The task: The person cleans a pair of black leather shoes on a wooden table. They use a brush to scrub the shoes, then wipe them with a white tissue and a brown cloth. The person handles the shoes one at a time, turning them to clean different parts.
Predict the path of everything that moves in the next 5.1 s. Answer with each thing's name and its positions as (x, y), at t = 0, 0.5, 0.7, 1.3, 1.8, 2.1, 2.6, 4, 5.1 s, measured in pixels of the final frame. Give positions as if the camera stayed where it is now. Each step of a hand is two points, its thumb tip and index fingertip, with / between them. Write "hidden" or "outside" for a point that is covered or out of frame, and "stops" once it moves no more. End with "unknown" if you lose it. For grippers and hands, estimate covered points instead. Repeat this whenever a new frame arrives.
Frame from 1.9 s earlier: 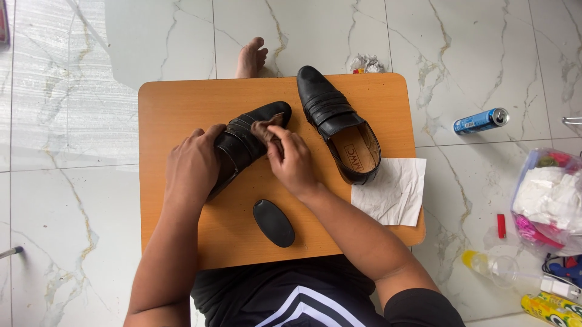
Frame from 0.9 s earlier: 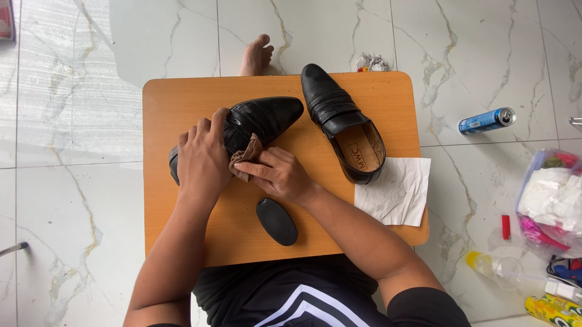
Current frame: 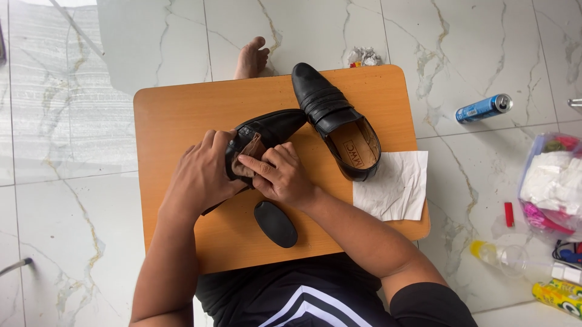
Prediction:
black leather loafer: (246, 151) (244, 152) (245, 151) (244, 148) (243, 149) (245, 151) (245, 150) (229, 157) (243, 154)
brown cloth: (248, 155) (251, 154) (252, 151) (275, 123) (274, 123) (276, 127) (276, 137) (284, 125) (252, 142)
left hand: (239, 182)/(231, 136) (238, 181)/(227, 130) (241, 179)/(229, 130) (238, 177)/(226, 127) (239, 175)/(226, 128) (240, 177)/(228, 128) (241, 176)/(227, 128) (222, 171)/(211, 131) (236, 184)/(233, 136)
right hand: (253, 173)/(238, 157) (257, 168)/(248, 151) (257, 165)/(250, 150) (278, 137)/(276, 120) (275, 140)/(266, 124) (276, 141)/(268, 129) (278, 144)/(268, 138) (286, 138)/(281, 114) (266, 162)/(250, 152)

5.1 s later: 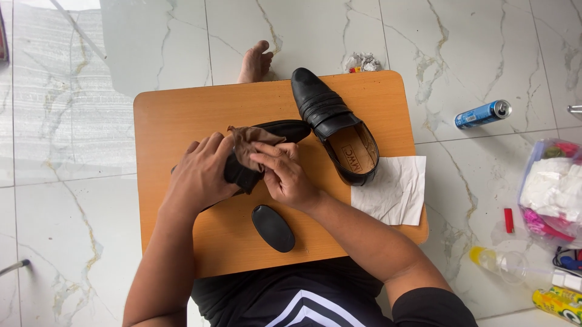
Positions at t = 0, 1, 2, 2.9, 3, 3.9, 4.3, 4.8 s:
black leather loafer: (244, 156) (243, 157) (243, 157) (241, 155) (242, 155) (225, 166) (215, 159) (239, 127)
brown cloth: (253, 145) (245, 155) (258, 143) (255, 149) (258, 147) (266, 134) (268, 137) (252, 163)
left hand: (236, 187)/(234, 139) (242, 183)/(240, 124) (239, 184)/(237, 125) (241, 183)/(237, 125) (242, 184)/(237, 125) (203, 174)/(218, 134) (196, 152)/(212, 138) (238, 143)/(253, 130)
right hand: (266, 164)/(251, 155) (260, 171)/(244, 170) (269, 157)/(261, 148) (263, 165)/(247, 156) (267, 161)/(252, 149) (266, 143)/(273, 141) (262, 147)/(270, 150) (247, 177)/(256, 172)

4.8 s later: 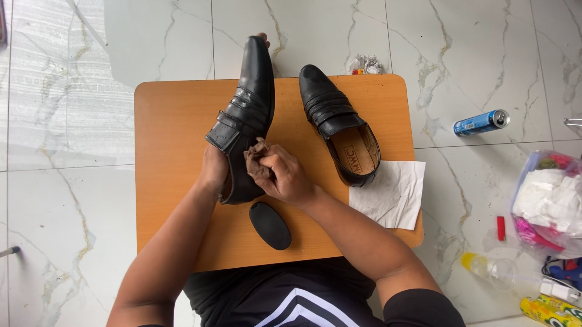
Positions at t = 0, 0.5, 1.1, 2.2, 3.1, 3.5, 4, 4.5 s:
black leather loafer: (245, 123) (265, 126) (215, 112) (214, 124) (230, 135) (232, 134) (226, 125) (229, 129)
brown cloth: (256, 158) (275, 152) (249, 165) (284, 121) (270, 127) (263, 135) (286, 120) (268, 136)
left hand: (243, 138)/(258, 126) (244, 136)/(257, 120) (222, 127)/(225, 115) (249, 161)/(237, 136) (248, 161)/(216, 119) (247, 154)/(216, 115) (242, 147)/(217, 118) (242, 146)/(218, 122)
right hand: (251, 172)/(260, 167) (266, 166)/(273, 162) (243, 178)/(249, 173) (280, 135)/(282, 129) (268, 142)/(268, 135) (266, 147)/(264, 138) (282, 138)/(279, 128) (269, 150)/(265, 141)

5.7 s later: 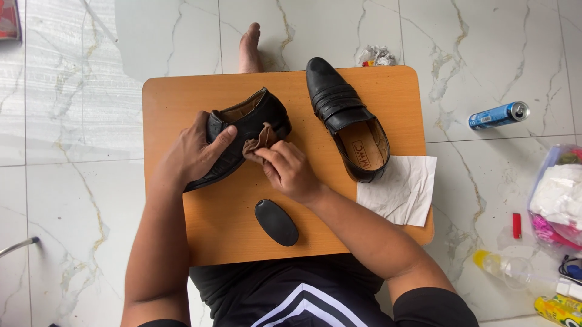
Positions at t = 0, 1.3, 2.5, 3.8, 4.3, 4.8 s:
brown cloth: (259, 144) (274, 134) (292, 123) (276, 128) (276, 128) (269, 135)
right hand: (266, 155)/(260, 147) (273, 143)/(273, 136) (295, 126)/(294, 116) (270, 143)/(270, 130) (270, 144)/(270, 130) (265, 153)/(261, 139)

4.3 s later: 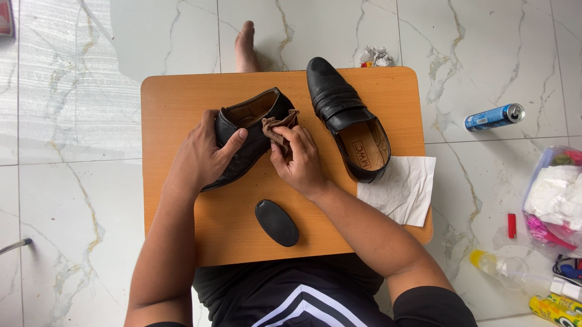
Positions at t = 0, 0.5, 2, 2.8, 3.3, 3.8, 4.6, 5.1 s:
brown cloth: (278, 126) (271, 134) (271, 131) (258, 143) (285, 113) (278, 121) (281, 124) (266, 138)
right hand: (272, 142)/(272, 128) (266, 151)/(263, 138) (271, 147)/(266, 134) (260, 155)/(257, 146) (279, 133)/(278, 123) (272, 142)/(267, 132) (275, 139)/(275, 127) (263, 152)/(261, 140)

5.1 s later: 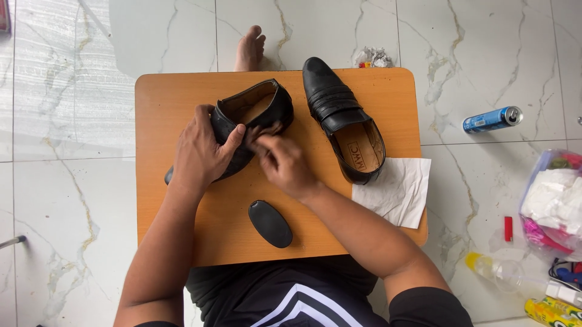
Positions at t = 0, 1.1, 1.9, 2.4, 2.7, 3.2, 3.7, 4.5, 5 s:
brown cloth: (261, 135) (278, 116) (279, 117) (254, 141) (284, 110) (269, 124) (245, 150) stops
left hand: (243, 128)/(212, 114) (243, 128)/(211, 114) (244, 129)/(212, 112) (245, 128)/(212, 111) (246, 127)/(213, 111) (224, 118)/(214, 110) (237, 124)/(213, 107) (242, 130)/(216, 107) (232, 134)/(236, 119)
right hand: (258, 149)/(256, 137) (273, 134)/(271, 123) (271, 133)/(270, 122) (255, 152)/(250, 142) (277, 127)/(277, 115) (268, 143)/(264, 132) (252, 156)/(244, 147) stops

